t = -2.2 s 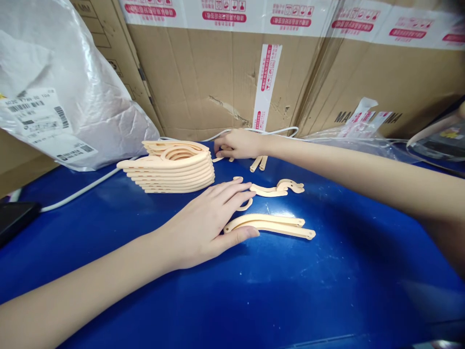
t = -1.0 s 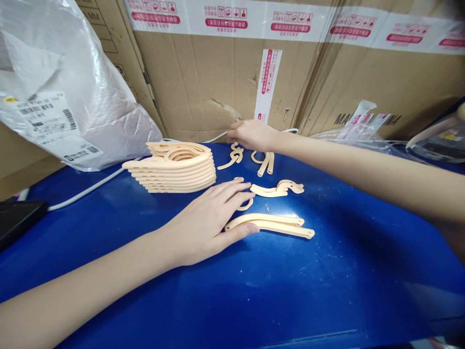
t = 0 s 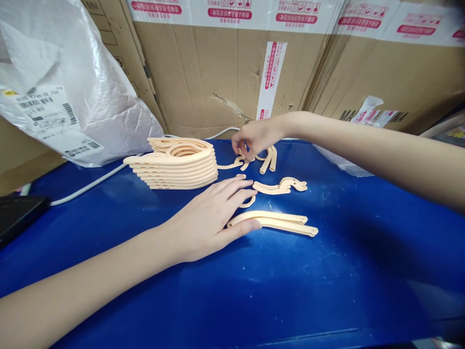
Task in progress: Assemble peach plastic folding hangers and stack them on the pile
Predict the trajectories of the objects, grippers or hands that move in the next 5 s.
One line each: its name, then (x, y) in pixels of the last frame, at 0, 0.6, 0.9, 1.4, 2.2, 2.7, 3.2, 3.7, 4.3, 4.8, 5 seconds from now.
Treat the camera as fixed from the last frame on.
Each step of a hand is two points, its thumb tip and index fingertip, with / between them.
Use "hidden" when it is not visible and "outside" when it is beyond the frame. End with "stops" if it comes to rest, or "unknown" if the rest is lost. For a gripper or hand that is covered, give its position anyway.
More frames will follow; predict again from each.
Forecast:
peach hanger hook: (249, 203) (249, 203) (249, 203) (249, 203) (249, 203) (249, 203) (250, 201) (249, 199) (267, 200) (277, 221) (281, 209)
short peach notched hanger extension: (236, 164) (234, 144) (236, 143) (246, 148) stops
left hand: (261, 225)/(257, 198) (260, 226)/(257, 199) (259, 226)/(256, 199) (261, 225)/(258, 199) (264, 224)/(259, 198) (243, 204)/(251, 202) (243, 202)/(247, 203) (241, 200)/(241, 201) (268, 227)/(268, 225) (278, 254)/(271, 249) (269, 240)/(278, 239)
right hand: (247, 160)/(238, 156) (250, 146)/(242, 145) (249, 138)/(240, 140) (249, 145)/(242, 148) (256, 157)/(259, 143) (276, 169)/(276, 166) (293, 192)/(286, 195) (294, 192)/(288, 195) (296, 204)/(280, 195) (286, 211)/(276, 207) (288, 206)/(285, 204)

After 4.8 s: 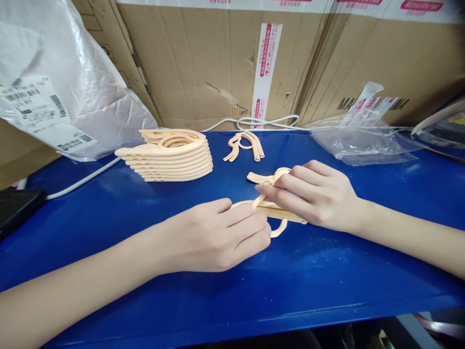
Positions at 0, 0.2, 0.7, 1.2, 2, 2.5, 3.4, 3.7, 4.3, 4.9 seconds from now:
peach hanger hook: (262, 206) (265, 194) (286, 164) (279, 168) (275, 168) (274, 168) (275, 171) (282, 163) (285, 161) (282, 164)
long peach hanger arm: (278, 214) (278, 214) (267, 213) (268, 214) (277, 223) (262, 201) (242, 193) (241, 199) (246, 191) (248, 197)
left hand: (259, 236)/(256, 233) (252, 224)/(261, 223) (250, 218)/(241, 211) (247, 214)/(238, 215) (255, 221)/(242, 223) (251, 189)/(252, 193) (246, 198)/(238, 195) (249, 206)/(244, 195) (247, 200)/(253, 184) (248, 204)/(257, 188)
right hand: (270, 196)/(262, 193) (273, 191)/(271, 190) (277, 181)/(280, 181) (275, 185)/(278, 191) (269, 187)/(270, 194) (269, 186)/(270, 194) (270, 190)/(274, 182) (273, 180)/(281, 172) (275, 178)/(285, 168) (274, 182)/(281, 170)

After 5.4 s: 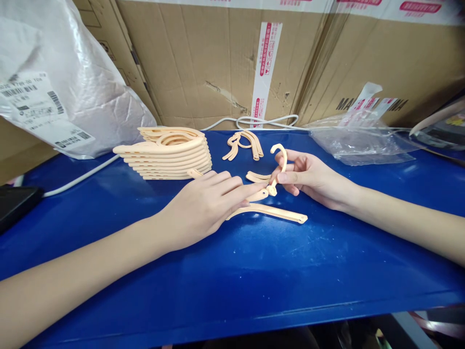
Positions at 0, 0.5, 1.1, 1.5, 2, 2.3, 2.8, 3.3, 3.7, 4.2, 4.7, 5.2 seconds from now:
peach hanger hook: (282, 162) (276, 165) (276, 164) (276, 163) (278, 162) (279, 162) (280, 160) (258, 154) (242, 164) (242, 160) (244, 160) (248, 169)
long peach hanger arm: (251, 197) (253, 200) (196, 174) (194, 174) (195, 170) (195, 169) (186, 175) (232, 194) (202, 220) (210, 217) (210, 222) (205, 227)
long peach hanger arm: (267, 209) (267, 209) (267, 209) (267, 209) (267, 209) (267, 209) (267, 209) (267, 209) (261, 207) (264, 194) (269, 194) (267, 201)
left hand: (247, 203)/(264, 186) (246, 203)/(265, 189) (243, 196)/(261, 186) (242, 198)/(263, 181) (237, 196)/(263, 185) (239, 196)/(260, 187) (245, 198)/(252, 185) (241, 194)/(239, 197) (238, 193)/(243, 192) (249, 185)/(244, 207) (246, 184)/(252, 199) (248, 191)/(261, 192)
right hand: (274, 180)/(282, 169) (272, 184)/(269, 167) (268, 184)/(271, 168) (269, 180)/(267, 154) (271, 181)/(273, 154) (269, 182)/(273, 153) (270, 182)/(274, 151) (266, 202)/(269, 168) (269, 214)/(265, 208) (277, 193)/(269, 195) (271, 205)/(272, 201) (270, 209)/(271, 198)

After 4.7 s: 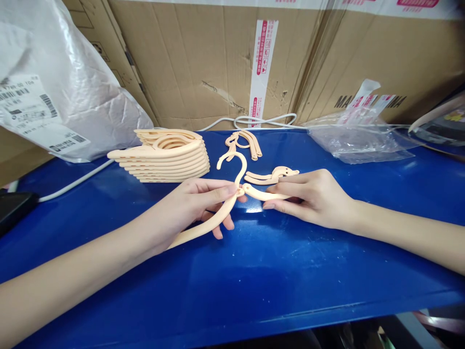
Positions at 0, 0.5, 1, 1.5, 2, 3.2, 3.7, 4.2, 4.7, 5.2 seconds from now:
peach hanger hook: (240, 162) (244, 171) (241, 169) (238, 165) (238, 165) (239, 169) (240, 166) (241, 164) (246, 165) (251, 157)
long peach hanger arm: (206, 227) (201, 232) (196, 234) (197, 230) (197, 229) (195, 233) (195, 234) (195, 234) (201, 231) (151, 218)
long peach hanger arm: (267, 196) (264, 203) (259, 210) (260, 206) (258, 202) (257, 204) (258, 208) (259, 208) (260, 210) (265, 202)
left hand: (242, 187)/(249, 202) (244, 194)/(258, 195) (244, 195)/(257, 197) (241, 189)/(254, 190) (242, 189)/(252, 194) (241, 197)/(250, 200) (244, 198)/(253, 199) (245, 198)/(255, 201) (245, 202)/(258, 212) (240, 200)/(240, 212)
right hand: (268, 207)/(270, 203) (268, 212)/(268, 200) (264, 221)/(259, 201) (263, 216)/(261, 200) (265, 209)/(262, 196) (263, 210)/(257, 193) (264, 218)/(258, 198) (265, 217)/(259, 200) (267, 220)/(263, 204) (266, 212)/(264, 201)

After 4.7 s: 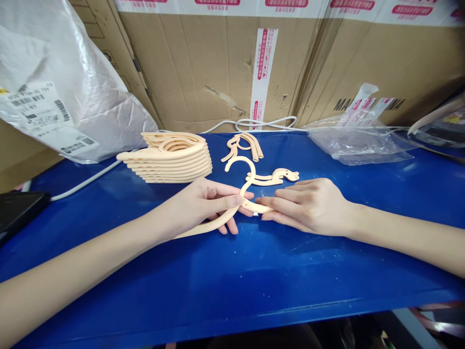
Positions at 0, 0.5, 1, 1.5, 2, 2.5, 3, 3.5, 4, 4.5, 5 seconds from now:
peach hanger hook: (248, 167) (252, 159) (260, 174) (260, 175) (264, 173) (278, 158) (269, 176) (275, 170) (271, 178) (271, 177) (279, 170)
long peach hanger arm: (207, 227) (163, 214) (177, 196) (176, 194) (179, 195) (264, 210) (271, 212) (277, 204) (278, 206) (263, 209) (265, 212)
long peach hanger arm: (261, 208) (265, 201) (278, 199) (276, 178) (275, 173) (287, 152) (270, 163) (276, 160) (270, 171) (273, 171) (286, 157)
short peach notched hanger extension: (272, 176) (272, 176) (272, 176) (272, 176) (272, 176) (272, 176) (262, 195) (249, 192) (243, 189) (247, 167) (235, 182)
short peach notched hanger extension: (270, 182) (270, 182) (270, 182) (270, 182) (270, 182) (270, 182) (261, 201) (251, 197) (243, 196) (242, 187) (242, 187)
left hand: (247, 201)/(259, 210) (243, 199)/(242, 210) (249, 212)/(236, 218) (251, 216)/(242, 215) (254, 226)/(251, 214) (254, 224)/(240, 218) (252, 221)/(260, 210) (254, 218)/(250, 209) (241, 204)/(235, 205) (216, 186)/(239, 172) (240, 199)/(227, 197)
right hand: (267, 217)/(263, 203) (266, 209)/(265, 200) (265, 212)/(268, 186) (268, 206)/(270, 186) (275, 208)/(267, 194) (286, 161)/(280, 165) (280, 178)/(271, 180) (283, 170)/(276, 174) (280, 173)/(273, 177) (269, 217)/(269, 209) (271, 219)/(271, 210)

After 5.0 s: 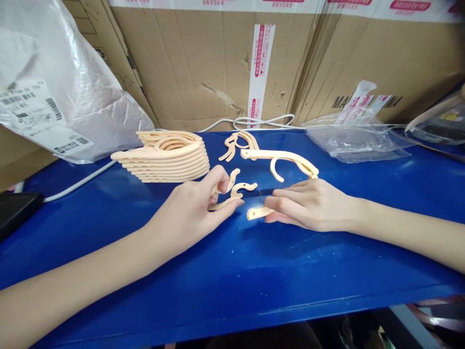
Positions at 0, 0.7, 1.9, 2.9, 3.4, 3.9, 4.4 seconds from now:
peach hanger hook: (275, 168) (272, 164) (274, 166) (269, 169) (265, 175) stops
long peach hanger arm: (262, 211) (258, 200) (258, 200) (258, 202) (258, 203) (257, 204) (257, 207)
long peach hanger arm: (282, 155) (279, 153) (280, 154) (275, 159) (270, 168) stops
short peach notched hanger extension: (230, 181) (233, 186) (238, 199) (241, 206) (240, 205) (236, 207) (236, 209)
left hand: (236, 198)/(223, 196) (223, 183)/(220, 194) (246, 206)/(236, 206) (244, 210)/(227, 205) (246, 210)/(220, 209) (243, 209)/(220, 214) (243, 209)/(221, 217)
right hand: (267, 218)/(268, 209) (265, 205)/(255, 193) (265, 204)/(255, 190) (263, 210)/(259, 198) (263, 209)/(256, 203) (263, 211)/(255, 203) (263, 213)/(256, 204)

